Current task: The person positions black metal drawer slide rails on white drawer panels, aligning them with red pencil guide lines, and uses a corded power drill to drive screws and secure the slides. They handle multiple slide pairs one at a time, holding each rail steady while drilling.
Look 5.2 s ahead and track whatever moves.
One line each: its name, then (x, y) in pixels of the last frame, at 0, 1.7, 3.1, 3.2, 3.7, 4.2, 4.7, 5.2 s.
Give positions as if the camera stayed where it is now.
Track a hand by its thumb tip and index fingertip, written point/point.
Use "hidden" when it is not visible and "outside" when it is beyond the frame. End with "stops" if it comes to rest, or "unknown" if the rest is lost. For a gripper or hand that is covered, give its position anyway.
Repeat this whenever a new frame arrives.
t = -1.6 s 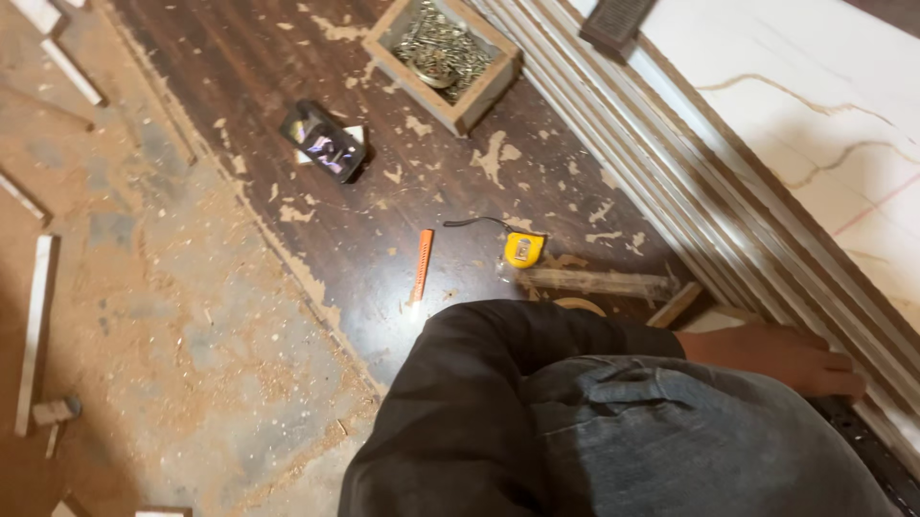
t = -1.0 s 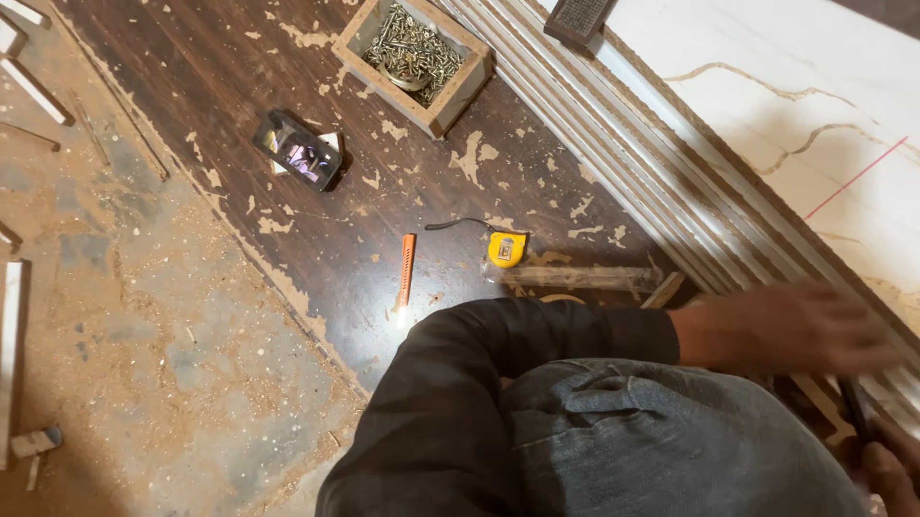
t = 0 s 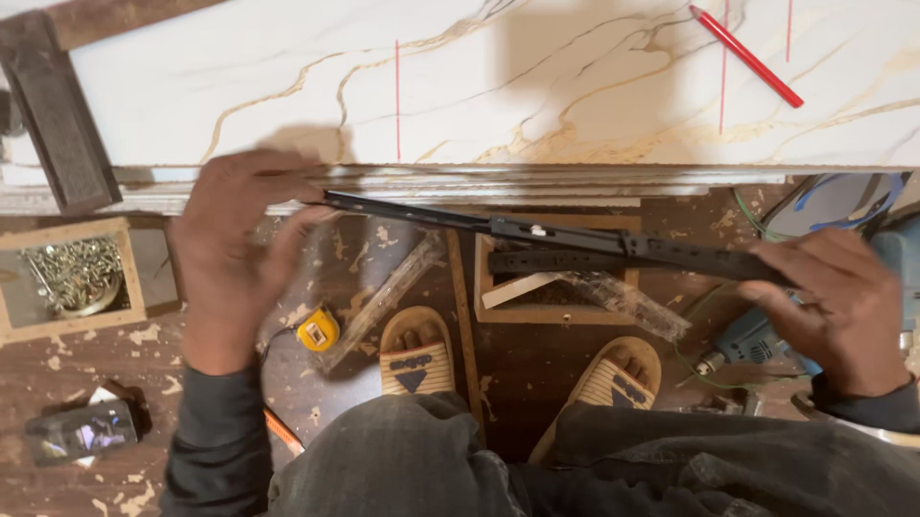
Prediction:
black metal drawer slide rail: (568, 240) (666, 334) (685, 324) (691, 332) (736, 349) (756, 406) (695, 315) (626, 317)
left hand: (341, 202)/(320, 186) outside (459, 302)/(456, 298) (466, 321)/(459, 313) (432, 320)/(435, 301) (409, 324)/(408, 303) (352, 347)/(339, 316) (337, 359)/(322, 324)
right hand: (738, 287)/(757, 250) (708, 388)/(719, 373) (655, 336)/(673, 337) (663, 340)/(682, 343) (712, 366)/(734, 367) (732, 423)/(746, 424) (668, 341)/(672, 322) (615, 333)/(622, 301)

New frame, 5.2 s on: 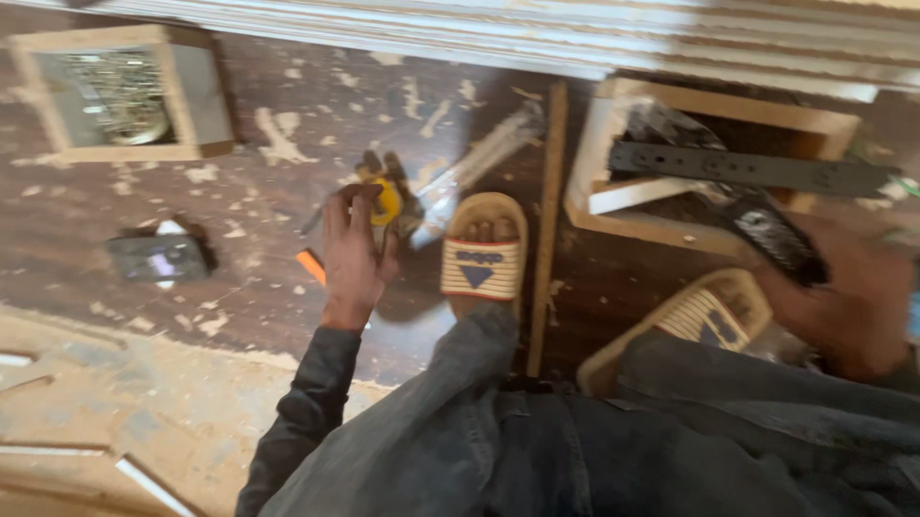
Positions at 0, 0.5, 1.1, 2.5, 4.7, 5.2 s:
black metal drawer slide rail: (776, 241) (826, 324) (813, 456) (873, 220) outside outside
short white laminated wood strip: (640, 194) (640, 194) (640, 194) (658, 200) hidden hidden
left hand: (392, 228)/(378, 186) (515, 265)/(523, 248) (522, 183)/(527, 171) (630, 222)/(639, 172) unknown
right hand: (751, 259)/(780, 219) (794, 333)/(825, 328) (776, 448)/(809, 463) (833, 232)/(866, 219) outside outside

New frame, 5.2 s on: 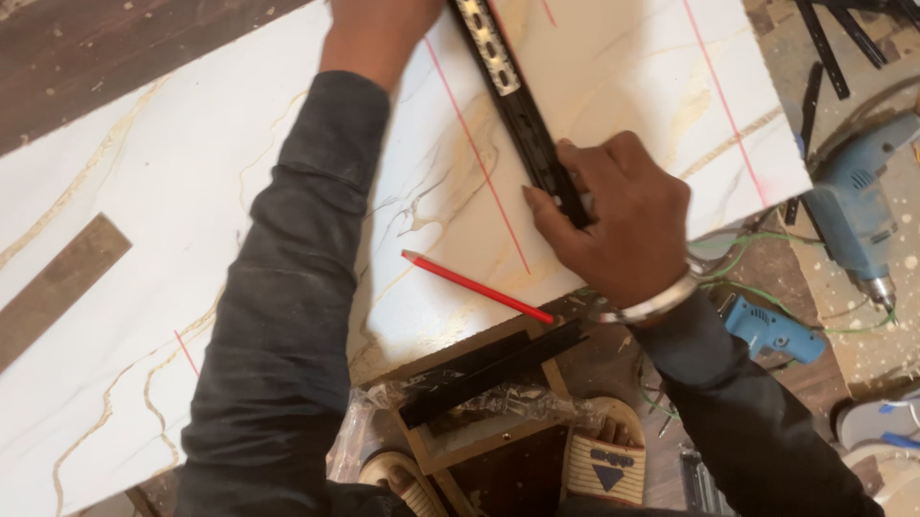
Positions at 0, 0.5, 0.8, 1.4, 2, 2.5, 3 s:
black metal drawer slide rail: (517, 103) (496, 94) stops

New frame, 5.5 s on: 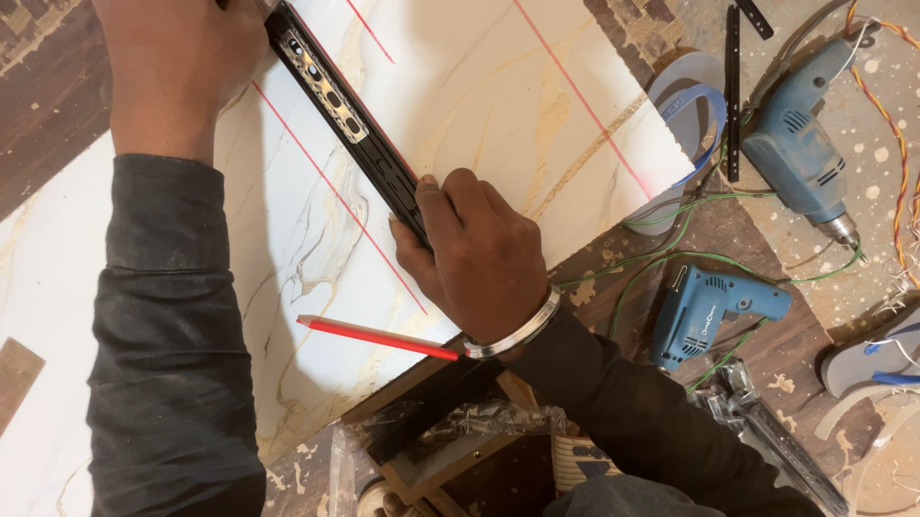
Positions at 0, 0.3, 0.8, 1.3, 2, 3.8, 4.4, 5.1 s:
short white laminated wood strip: hidden hidden hidden hidden hidden hidden (141, 205) (132, 323)
right hand: (395, 223)/(425, 185) (396, 224)/(425, 190) (396, 223)/(426, 189) (396, 224)/(426, 188) (397, 226)/(425, 191) (398, 223)/(421, 195) (397, 224)/(424, 200) (395, 227)/(426, 210)

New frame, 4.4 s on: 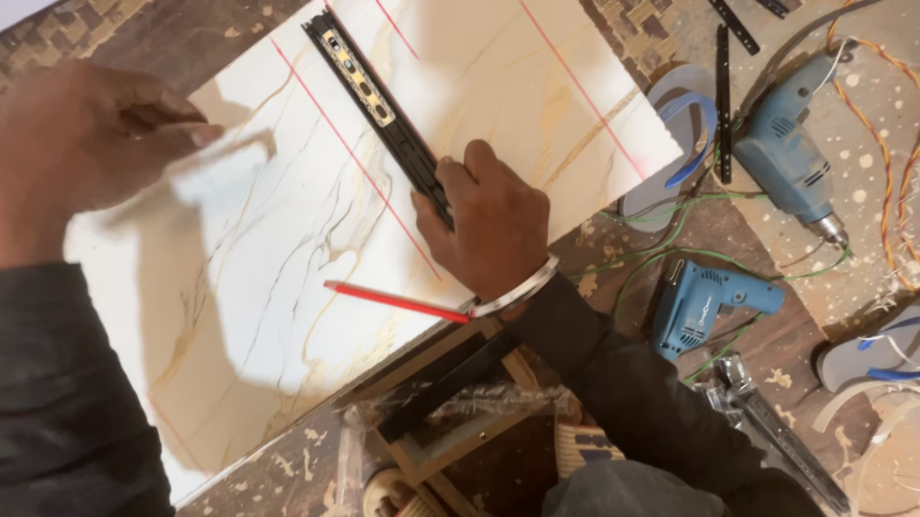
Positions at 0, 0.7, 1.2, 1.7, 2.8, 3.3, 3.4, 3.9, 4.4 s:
black metal drawer slide rail: (385, 122) (390, 125) (410, 156) (408, 152) (428, 165) (430, 182) (432, 186) (398, 122) (386, 125)
short white laminated wood strip: (194, 175) (182, 275) (182, 275) (182, 275) (182, 275) (182, 275) (182, 275) (178, 145) (191, 127)
left hand: (207, 124)/(181, 106) (390, 158)/(412, 122) stops
right hand: (418, 197)/(444, 176) (417, 200)/(445, 185) (452, 261)/(482, 211) (454, 250)/(476, 215) (472, 232)/(496, 213) (466, 241)/(484, 207) (455, 236)/(477, 198) (418, 201)/(453, 130) (400, 215)/(442, 150)

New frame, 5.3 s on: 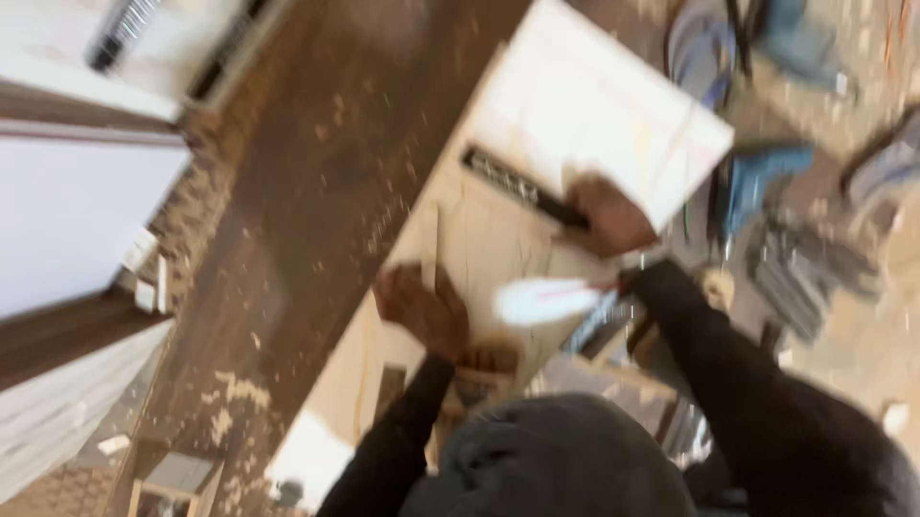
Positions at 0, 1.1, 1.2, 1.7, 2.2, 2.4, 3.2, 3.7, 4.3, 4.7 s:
short white laminated wood strip: (428, 247) (463, 152) (465, 148) (468, 143) (472, 132) (472, 131) (471, 129) (471, 128) (468, 132) (434, 176)
left hand: (440, 270)/(410, 262) (461, 155)/(458, 141) (457, 153)/(457, 141) (454, 153)/(454, 139) (455, 150)/(456, 132) (452, 150)/(454, 130) (454, 147)/(454, 132) (454, 147)/(452, 136) (453, 146)/(450, 145) (427, 145)/(422, 139)

